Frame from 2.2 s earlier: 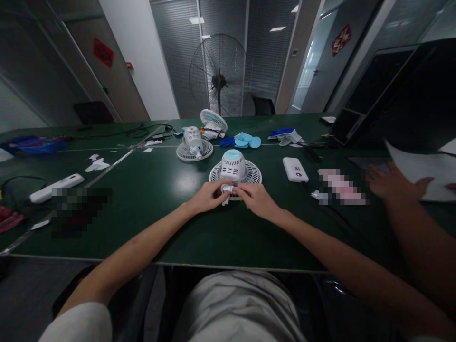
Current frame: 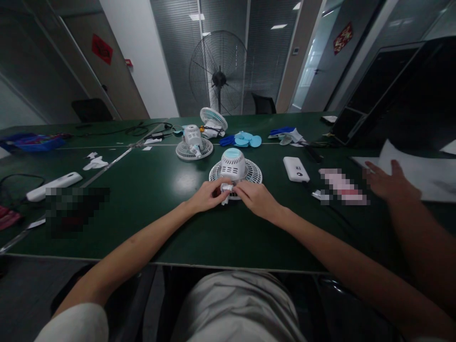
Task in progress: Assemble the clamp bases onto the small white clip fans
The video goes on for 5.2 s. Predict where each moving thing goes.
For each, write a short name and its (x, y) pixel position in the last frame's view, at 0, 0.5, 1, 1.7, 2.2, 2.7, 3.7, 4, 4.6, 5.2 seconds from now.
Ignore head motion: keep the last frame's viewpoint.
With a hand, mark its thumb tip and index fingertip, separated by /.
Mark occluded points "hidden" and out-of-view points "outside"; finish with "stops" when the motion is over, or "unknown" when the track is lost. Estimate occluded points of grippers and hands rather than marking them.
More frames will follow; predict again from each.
white clip fan with blue cap: (234, 170) (235, 170) (235, 171) (235, 170) (235, 170) (235, 170) (235, 171) (235, 171) (235, 170) (219, 180)
left hand: (230, 192)/(232, 185) (230, 193)/(232, 184) (229, 193)/(232, 184) (230, 192)/(232, 184) (230, 193)/(233, 184) (230, 193)/(232, 184) (229, 193)/(232, 185) (228, 192)/(231, 184) (229, 192)/(232, 185) (203, 197)/(205, 191)

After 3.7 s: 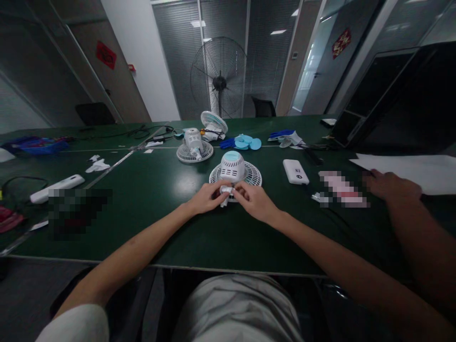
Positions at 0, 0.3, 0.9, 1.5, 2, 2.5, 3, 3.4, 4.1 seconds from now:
white clip fan with blue cap: (234, 173) (234, 172) (234, 172) (219, 181) (142, 167) (146, 154) stops
left hand: (228, 194)/(231, 186) (227, 194)/(231, 186) (228, 194)/(232, 187) (203, 199)/(205, 193) (140, 178)/(138, 170) (152, 161)/(142, 156) (197, 155)/(190, 147) (190, 152)/(187, 147) (194, 157)/(195, 153)
right hand: (232, 192)/(232, 195) (233, 187)/(231, 200) (230, 193)/(232, 195) (236, 189)/(234, 202) (230, 194)/(230, 206) (231, 195)/(231, 207) (232, 195)/(231, 207) (231, 195)/(231, 207) (233, 193)/(231, 203)

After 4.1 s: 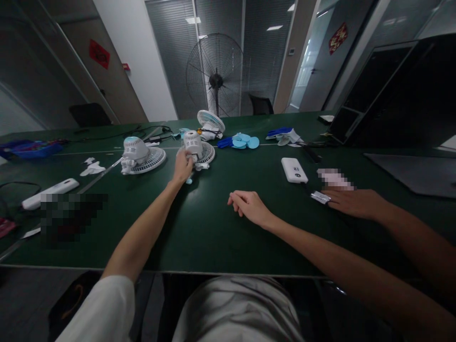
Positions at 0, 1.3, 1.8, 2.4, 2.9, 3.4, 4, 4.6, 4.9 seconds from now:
white clip fan without cap: (196, 152) (244, 178) stops
small light blue screw knob: (190, 181) (225, 199) (241, 188) (243, 184) (239, 185) (234, 187) (234, 188) (231, 189) (230, 191)
left hand: (191, 159)/(192, 154) (224, 207)/(225, 194) (230, 211)/(231, 196) (215, 209)/(222, 200) (217, 202)/(223, 192) (226, 200)/(223, 185) (224, 196)/(225, 184) (226, 196)/(227, 184) (231, 197)/(231, 184)
right hand: (231, 195)/(229, 205) (228, 210)/(227, 197) (240, 194)/(243, 189) (243, 188)/(246, 183) (240, 191)/(241, 185) (237, 194)/(236, 188) (237, 194)/(237, 188) (236, 195)/(233, 191) (237, 193)/(232, 190)

